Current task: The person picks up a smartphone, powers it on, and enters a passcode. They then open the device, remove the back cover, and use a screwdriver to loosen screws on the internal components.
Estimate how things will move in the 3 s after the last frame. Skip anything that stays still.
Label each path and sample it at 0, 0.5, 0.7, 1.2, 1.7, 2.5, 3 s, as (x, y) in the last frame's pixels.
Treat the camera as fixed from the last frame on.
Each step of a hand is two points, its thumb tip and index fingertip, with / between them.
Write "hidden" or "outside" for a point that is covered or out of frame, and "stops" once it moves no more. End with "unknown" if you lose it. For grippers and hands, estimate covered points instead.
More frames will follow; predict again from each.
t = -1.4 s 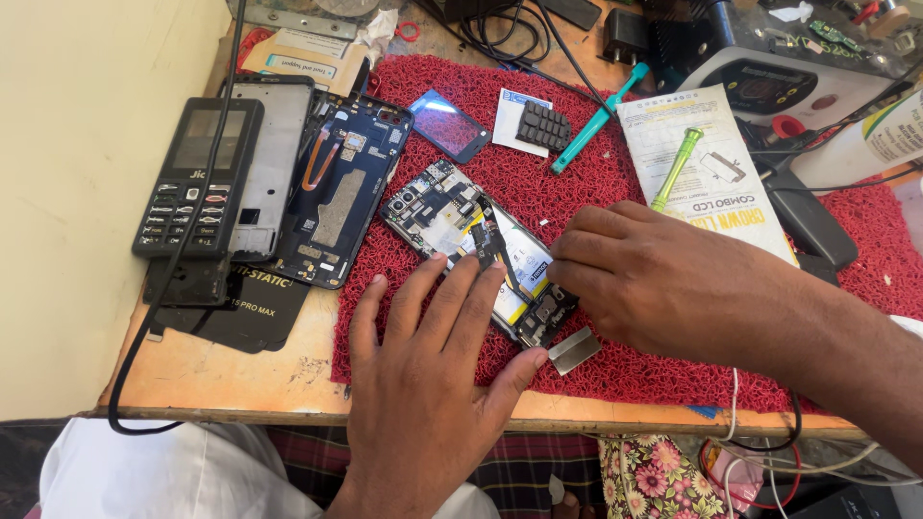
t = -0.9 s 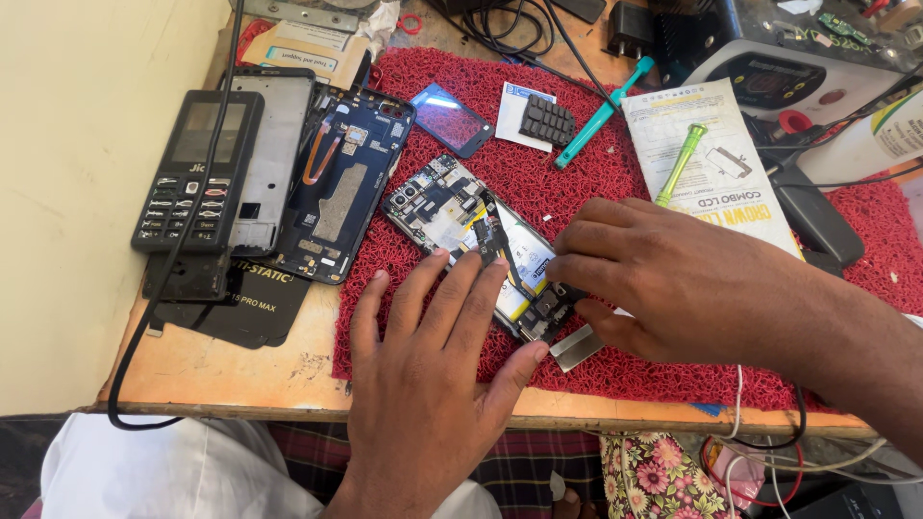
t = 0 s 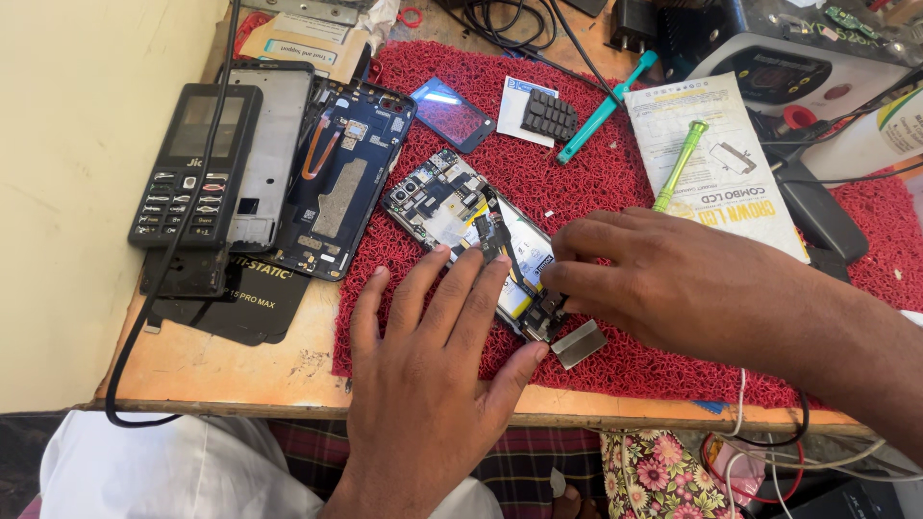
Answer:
small black phone speaker module: (545, 310) (624, 225) (645, 229) (611, 217) (584, 207) (584, 207) hidden
left hand: (539, 350)/(496, 262) (536, 349)/(491, 262) (536, 347)/(492, 260) (541, 346)/(496, 256) (530, 332)/(489, 253) (514, 330)/(482, 251) (514, 333)/(485, 255)
right hand: (605, 323)/(549, 273) (627, 259)/(616, 210) (651, 253)/(647, 211) (604, 239)/(614, 208) (590, 247)/(603, 237) (553, 311)/(568, 314) (539, 271)/(527, 246)

